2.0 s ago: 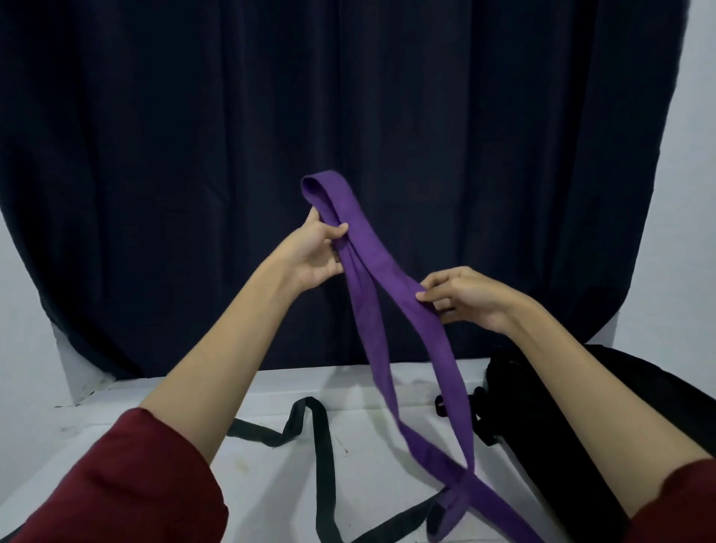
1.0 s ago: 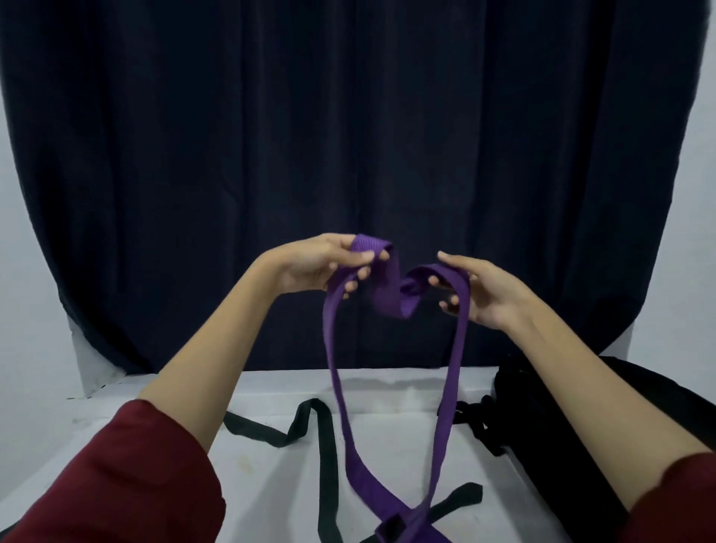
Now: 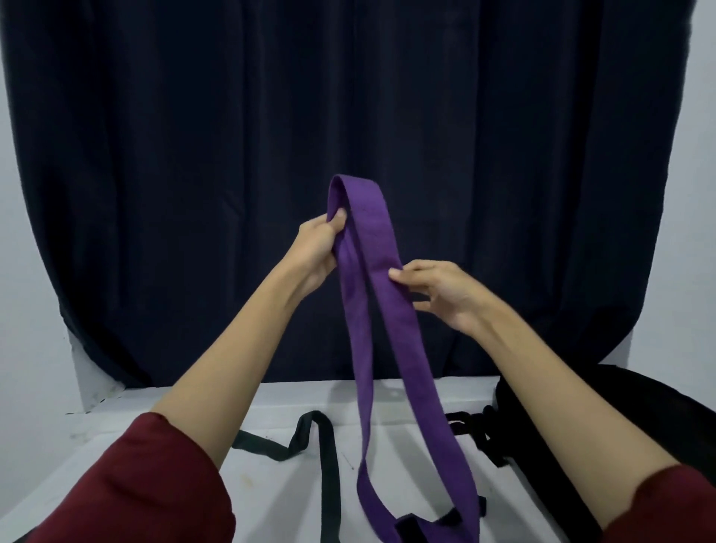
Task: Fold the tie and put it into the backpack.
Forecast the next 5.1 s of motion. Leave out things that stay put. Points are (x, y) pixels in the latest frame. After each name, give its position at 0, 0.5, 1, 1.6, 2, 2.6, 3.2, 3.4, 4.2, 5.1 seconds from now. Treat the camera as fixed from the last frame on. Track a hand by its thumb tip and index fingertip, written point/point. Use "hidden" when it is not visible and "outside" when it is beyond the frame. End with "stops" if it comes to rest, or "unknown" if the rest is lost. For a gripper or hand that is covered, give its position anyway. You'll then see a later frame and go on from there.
purple tie: (397, 313) (399, 318) (394, 330) (382, 331) (391, 341) (412, 375) (386, 358) (387, 363) (424, 355) (440, 347)
left hand: (345, 213)/(363, 217) (391, 257)/(419, 289) (371, 231)/(387, 224) (348, 217)/(345, 197) (363, 190)/(372, 199) (392, 282)/(411, 272) (375, 269)/(388, 254) (382, 270)/(397, 261) (397, 314)/(364, 277) (355, 438)/(353, 456)
right hand: (384, 276)/(392, 279) (388, 247)/(396, 247) (396, 275)/(390, 306) (391, 356)/(403, 369) (376, 305)/(368, 317) (406, 245)/(398, 280) (385, 331)/(393, 346) (396, 293)/(392, 313) (401, 248)/(398, 268) (432, 237)/(456, 245)

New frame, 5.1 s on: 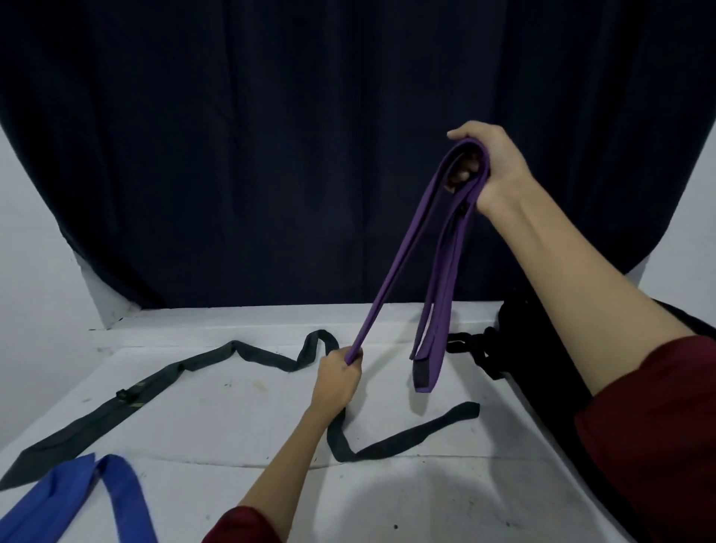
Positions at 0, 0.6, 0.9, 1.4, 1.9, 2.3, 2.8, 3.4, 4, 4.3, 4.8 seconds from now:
purple tie: (445, 263) (421, 289) (413, 268) (410, 273) (411, 274) (404, 280) (413, 279) (415, 284) (406, 263) (404, 262) (415, 257)
left hand: (358, 351)/(356, 366) (420, 221)/(433, 238) (427, 226)/(438, 226) (399, 221)/(422, 231) (395, 215)/(408, 222) (400, 196)/(419, 195) (412, 190)/(434, 186) (436, 200)/(440, 203) (431, 307)/(441, 299) (408, 364)/(418, 348) (419, 270)/(423, 256)
right hand: (445, 137)/(471, 144) (402, 151)/(406, 165) (403, 145)/(406, 160) (404, 151)/(398, 165) (415, 142)/(396, 157) (397, 171)/(401, 178) (396, 162)/(398, 162) (404, 150)/(406, 152) (420, 133)/(426, 126) (422, 132)/(425, 123) (425, 127)/(429, 116)

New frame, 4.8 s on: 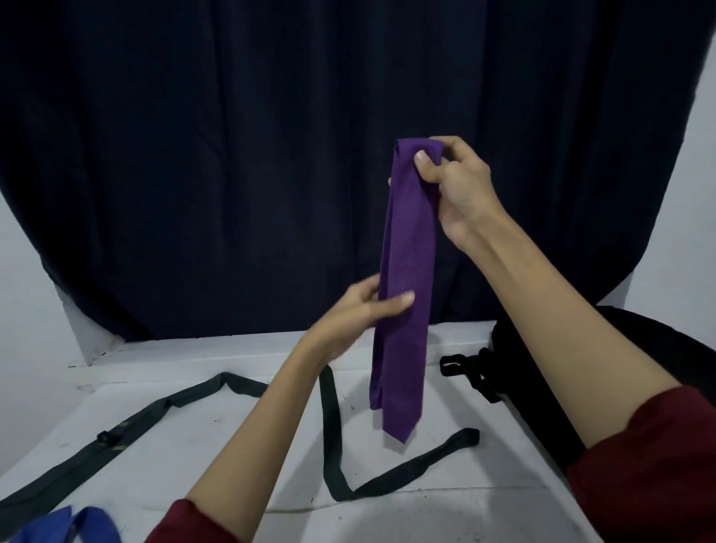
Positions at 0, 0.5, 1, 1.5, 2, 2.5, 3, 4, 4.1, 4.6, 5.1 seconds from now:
purple tie: (408, 286) (405, 313) (403, 305) (376, 340) (368, 336) (376, 329) (391, 330) (394, 337) (397, 335) (416, 314) (410, 318)
left hand: (413, 298)/(416, 284) (420, 291)/(431, 296) (416, 299)/(423, 297) (392, 282)/(398, 279) (388, 273)/(395, 276) (382, 268)/(386, 264) (385, 271)/(390, 267) (391, 269)/(396, 270) (389, 270)/(396, 268) (414, 303)/(425, 296) (398, 305)/(401, 336)
right hand: (413, 160)/(417, 150) (419, 167)/(421, 161) (401, 205)/(400, 215) (413, 223)/(399, 259) (388, 290)/(388, 268) (394, 276)/(387, 261) (405, 272)/(397, 262) (384, 294)/(392, 278) (390, 290)/(395, 273) (412, 259)/(410, 257) (416, 251)/(408, 257)

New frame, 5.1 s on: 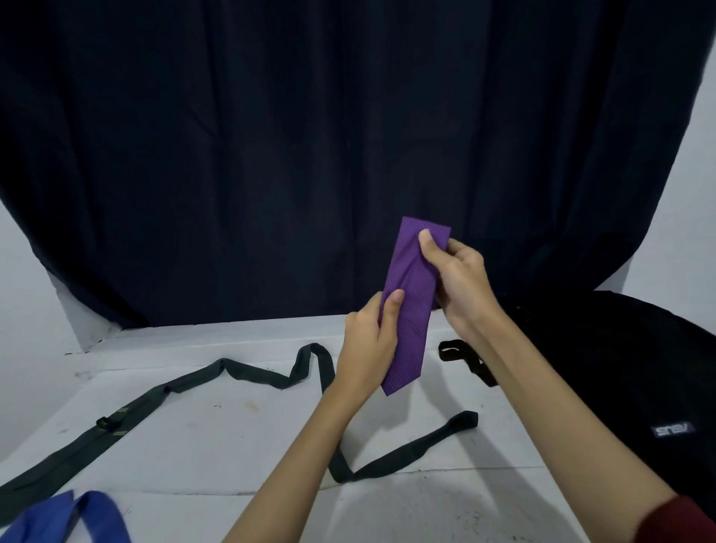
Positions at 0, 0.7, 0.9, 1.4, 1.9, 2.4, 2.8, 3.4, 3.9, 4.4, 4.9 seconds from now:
purple tie: (413, 302) (427, 308) (430, 333) (509, 403) (560, 410) (583, 391) (577, 351) (586, 355) (604, 368) (605, 365) hidden
black ASUS backpack: (626, 409) (626, 409) (626, 409) (626, 409) outside outside outside (693, 423) (670, 435) (651, 435) (632, 447)
left hand: (401, 289)/(404, 320) (435, 322)/(434, 304) (435, 318)/(439, 313) (523, 379)/(525, 344) (574, 389)/(571, 362) (605, 373)/(606, 353) (584, 329)/(563, 316) (622, 380)/(569, 329) (614, 377)/(597, 348) (621, 400)/(619, 374) (566, 394)/(577, 384)
right hand: (419, 233)/(410, 240) (431, 239)/(430, 241) (432, 255)/(432, 260) (529, 302)/(523, 333) (629, 361)/(649, 365) (645, 351)/(667, 356) (639, 352)/(666, 353) (636, 358)/(659, 356) (640, 360)/(662, 360) (633, 360)/(655, 359) (612, 399)/(625, 407)

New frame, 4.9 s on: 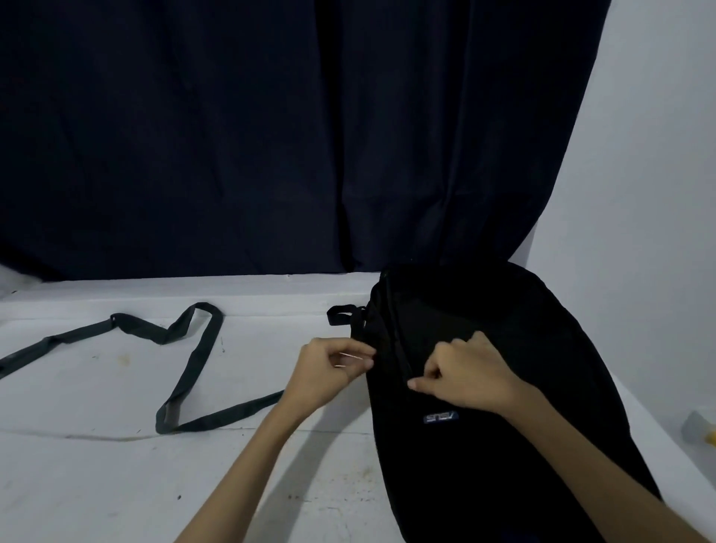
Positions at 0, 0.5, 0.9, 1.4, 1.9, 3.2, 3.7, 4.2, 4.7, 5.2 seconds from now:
dark green tie with crest: (185, 320) (186, 324) (189, 327) (179, 351) (182, 322) (208, 258) (242, 238) (247, 262) (243, 265) (219, 272)
black ASUS backpack: (492, 420) (267, 337) stops
left hand: (370, 365)/(374, 356) (193, 423)/(200, 417) (130, 387)/(119, 400) (111, 300)/(117, 312) (112, 308)/(115, 312) (81, 119)/(90, 143) (76, 49)/(114, 57) (118, 111)/(95, 100) (147, 178)/(177, 191) (96, 118)/(113, 117)
right hand: (401, 373)/(424, 382) (243, 394)/(253, 395) (201, 346)/(185, 360) (105, 312)/(110, 315) (208, 280)/(202, 249) (179, 150)/(184, 149) (70, 21)/(68, 26) (61, 59)/(94, 81) (108, 20)/(108, 38) (76, 187)/(109, 199)

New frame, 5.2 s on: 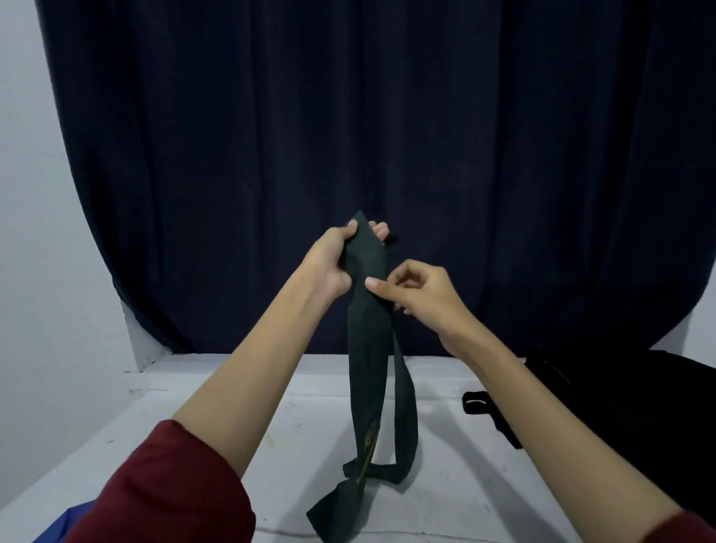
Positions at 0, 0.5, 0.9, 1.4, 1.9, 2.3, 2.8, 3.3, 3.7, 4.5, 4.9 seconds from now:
dark green tie with crest: (371, 353) (404, 349) (433, 312) (428, 336) (427, 361) (407, 339) (404, 337) (403, 336) (413, 345) (419, 362) (446, 363)
left hand: (363, 226)/(381, 226) (362, 234)/(375, 239) (380, 219)/(394, 207) (380, 230)/(429, 275) (414, 243)/(441, 242) (395, 247)/(410, 235) (394, 252)/(405, 234) (385, 249)/(400, 236) (410, 258)/(429, 248) (422, 329)/(420, 300) (390, 338)/(407, 342)
right hand: (365, 281)/(386, 291) (406, 259)/(410, 269) (415, 260)/(416, 280) (414, 235)/(405, 240) (432, 219)/(422, 250) (410, 295)/(414, 312) (409, 316)/(400, 314) (411, 331)/(405, 329) (411, 274)/(395, 274) (415, 248)/(405, 268) (425, 251)/(423, 261)

